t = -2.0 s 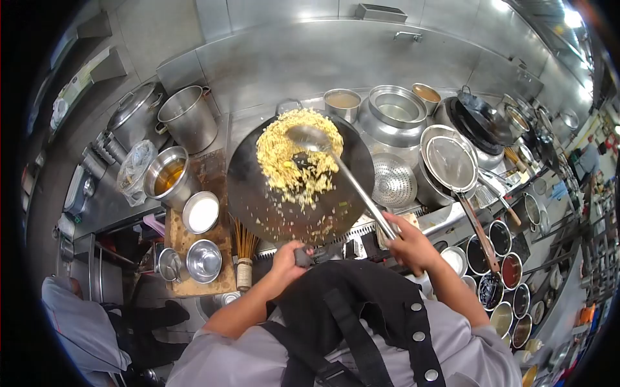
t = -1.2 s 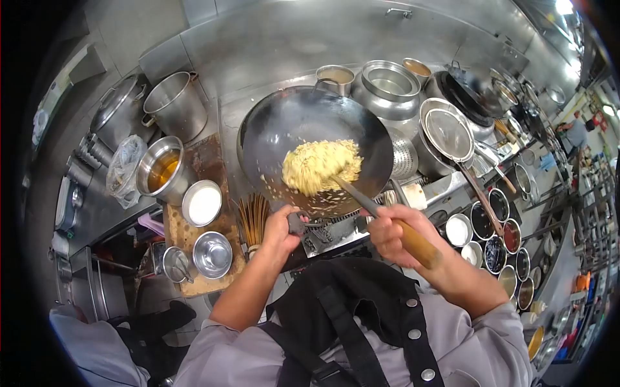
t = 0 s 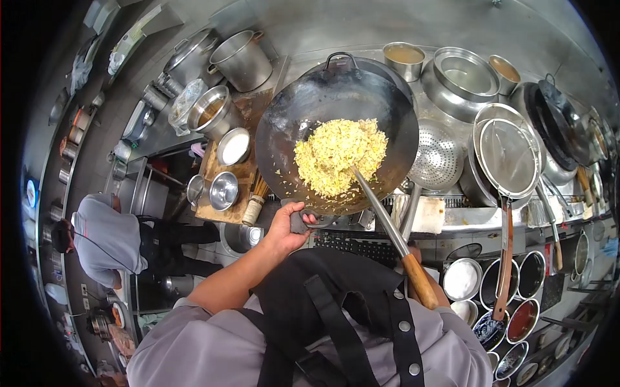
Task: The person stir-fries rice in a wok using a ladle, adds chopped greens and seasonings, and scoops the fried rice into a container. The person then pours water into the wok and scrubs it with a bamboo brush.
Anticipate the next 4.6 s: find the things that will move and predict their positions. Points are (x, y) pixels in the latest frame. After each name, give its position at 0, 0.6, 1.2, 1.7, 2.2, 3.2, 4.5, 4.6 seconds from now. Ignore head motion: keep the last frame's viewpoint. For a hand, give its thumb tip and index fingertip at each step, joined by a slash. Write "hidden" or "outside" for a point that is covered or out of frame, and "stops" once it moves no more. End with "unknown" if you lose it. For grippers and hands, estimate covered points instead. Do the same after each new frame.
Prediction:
large black wok: (337, 141) (333, 146) (324, 344) outside outside outside outside outside
steel ladle with wooden handle: (378, 208) (356, 224) (229, 377) outside outside outside outside outside
dark grey cloth: (298, 222) (289, 227) (215, 272) (321, 331) (322, 327) (301, 334) (293, 381) outside
yellow fried rice: (340, 156) (326, 166) (260, 372) outside (354, 386) outside outside outside
left hand: (302, 202)/(303, 202) (299, 210)/(308, 216) (248, 302)/(239, 307) (332, 345)/(329, 344) (335, 339)/(330, 337) (316, 349)/(307, 349) outside outside
right hand: (397, 246)/(402, 245) (380, 266)/(371, 255) outside outside outside outside outside outside

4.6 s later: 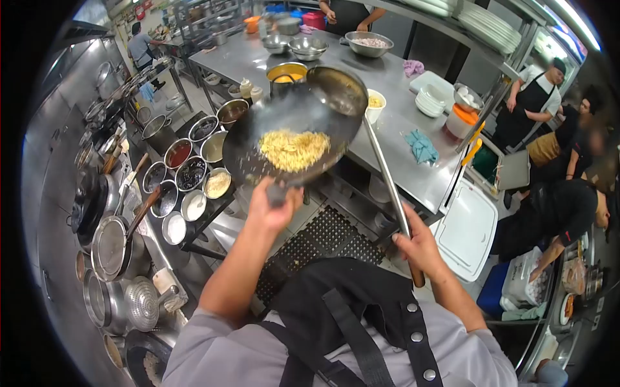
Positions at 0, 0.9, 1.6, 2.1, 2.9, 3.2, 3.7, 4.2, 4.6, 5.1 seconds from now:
large black wok: (294, 135) (290, 186) (317, 161) (314, 162) (309, 168) (309, 170) (309, 172) (299, 154) (331, 108) (358, 61)
steel ladle with wooden handle: (383, 167) (315, 238) (411, 115) (404, 123) (406, 114) (407, 103) (399, 119) (378, 178) (385, 123) (408, 99)
dark grey cloth: (277, 194) (267, 257) (297, 238) (302, 236) (298, 242) (297, 243) (296, 246) (285, 235) (301, 192) (335, 115)
yellow fried rice: (294, 150) (273, 187) (377, 83) (373, 93) (369, 97) stops
left hand: (275, 187)/(291, 193) (268, 236)/(270, 238) (295, 217)/(297, 220) (299, 218)/(302, 221) (292, 223)/(298, 228) (292, 224)/(296, 227) (292, 228)/(296, 230) (284, 217)/(292, 216) (309, 184)/(314, 178) (341, 107)/(343, 104)
right hand: (396, 238)/(401, 202) (343, 273)/(332, 250) (422, 131)/(419, 124) (409, 143)/(408, 131) (409, 138)/(409, 123) (416, 111)/(417, 116) (407, 127)/(408, 131) (394, 243)/(402, 213) (388, 178)/(395, 152) (427, 144)/(427, 120)

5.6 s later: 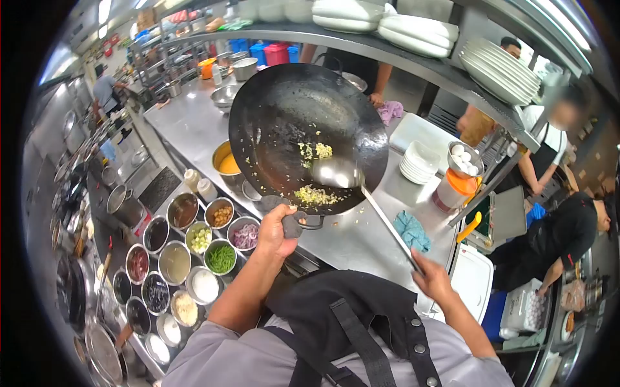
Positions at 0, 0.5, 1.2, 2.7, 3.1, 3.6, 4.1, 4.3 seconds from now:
large black wok: (308, 139) (304, 117) (308, 116) (291, 111) (287, 109) (256, 143) (144, 359) outside
steel ladle with wooden handle: (383, 218) (360, 218) (322, 171) (392, 200) (386, 189) (328, 199) (265, 312) (240, 342)
dark grey cloth: (286, 217) (272, 177) (271, 172) (264, 166) (256, 166) (230, 228) outside outside
left hand: (293, 204)/(293, 200) (278, 169)/(282, 163) (278, 162)/(280, 159) (272, 157)/(269, 151) (263, 157)/(262, 151) (223, 208)/(229, 203) outside outside
right hand: (414, 269)/(412, 243) (380, 270)/(380, 242) (361, 230)/(355, 201) (419, 259)/(415, 229) (438, 242)/(422, 211) (363, 255)/(363, 229) (335, 321)/(312, 307) (313, 348)/(288, 334)

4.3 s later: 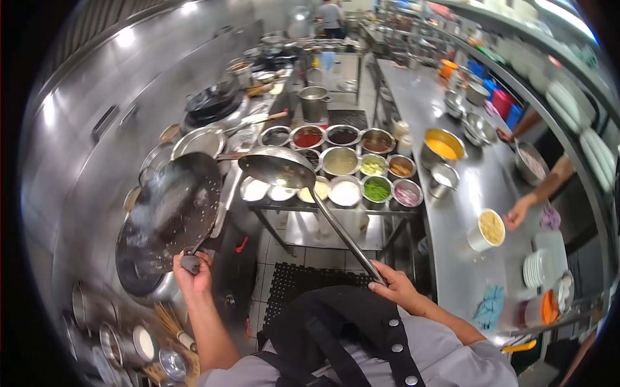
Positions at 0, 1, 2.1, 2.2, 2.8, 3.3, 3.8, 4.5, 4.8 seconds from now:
large black wok: (172, 215) (140, 251) stops
steel ladle with wooden handle: (336, 225) (127, 177) (154, 152) (156, 158) (121, 148) (156, 157) (141, 158) (138, 207) (122, 202)
dark grey cloth: (190, 263) (136, 270) hidden hidden hidden hidden hidden (224, 351) (225, 350)
left hand: (183, 248)/(185, 246) (169, 288)/(171, 287) (267, 343)/(269, 355) (266, 343)/(269, 354) (251, 333)/(253, 344) (254, 338)/(257, 350) (242, 339)/(241, 349) (247, 350)/(248, 363) (248, 349)/(251, 363)
right hand: (369, 285)/(368, 259) (151, 195)/(146, 183) (159, 159)/(160, 157) (157, 160)/(158, 159) (130, 157)/(128, 151) (159, 152)/(160, 152) (152, 139)/(152, 142) (151, 185)/(149, 190) (143, 197)/(136, 196)

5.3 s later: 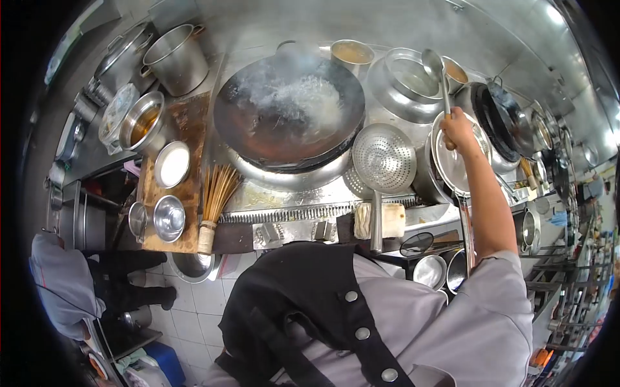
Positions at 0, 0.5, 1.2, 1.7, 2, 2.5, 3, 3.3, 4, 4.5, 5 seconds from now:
steel ladle with wooden handle: (446, 98) (440, 98) (392, 175) (345, 178) (343, 170) (346, 140) (325, 172) (334, 175) (320, 176) (331, 173) (358, 177)
bamboo wok brush: (215, 204) (215, 204) (215, 204) (225, 206) (220, 193) (195, 195) (272, 111) (292, 111) (286, 117) (240, 117) (269, 125)
left hand: (247, 301)/(234, 297) (246, 292)/(234, 285) (174, 212)/(157, 199) (215, 247)/(209, 216) (212, 233)/(210, 214) (180, 248)/(175, 222) (244, 139)/(249, 124) (270, 144)/(274, 130) (254, 142)/(264, 131) (211, 138)/(218, 126) (249, 140)/(250, 129)
right hand: (444, 122)/(447, 110) (469, 110)/(468, 114) (439, 242)/(419, 211) (381, 233)/(367, 205) (380, 217)/(367, 193) (352, 203)/(360, 165) (363, 214)/(351, 193) (366, 213)/(360, 200) (354, 217)/(351, 207) (374, 222)/(363, 198) (408, 239)/(401, 209)

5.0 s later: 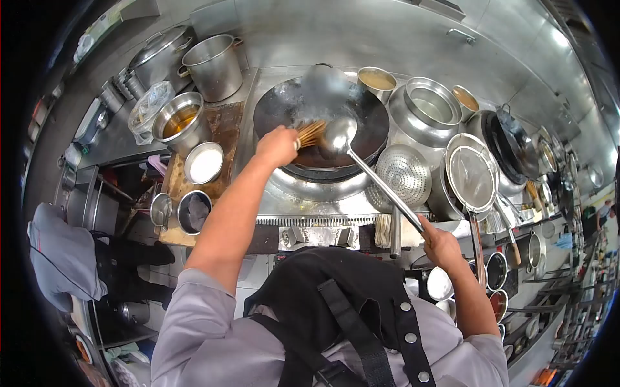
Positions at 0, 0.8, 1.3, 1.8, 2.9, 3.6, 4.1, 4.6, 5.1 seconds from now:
steel ladle with wooden handle: (383, 187) (360, 175) (421, 218) (405, 230) stops
dark grey cloth: (196, 212) (196, 212) (196, 212) (196, 212) (196, 212) (191, 202) (257, 210) (309, 170) (312, 169)
bamboo wok brush: (305, 136) (319, 145) (315, 152) (353, 129) (371, 159) (308, 106) (355, 114) (326, 155) (298, 127)
left hand: (293, 144)/(294, 135) (293, 157)/(294, 144) (297, 148)/(296, 139) (350, 138)/(352, 130) (353, 198)/(352, 178) (194, 196)/(190, 190) (238, 195)/(263, 196) (292, 152)/(302, 152) (305, 154)/(303, 156)
right hand: (426, 242)/(420, 214) (389, 203)/(379, 192) (406, 280)/(423, 258) (370, 266)/(374, 259) (381, 167)/(369, 166) (324, 119)/(314, 107) (374, 121)/(361, 113) (374, 152)/(351, 147) (338, 138)/(321, 125)

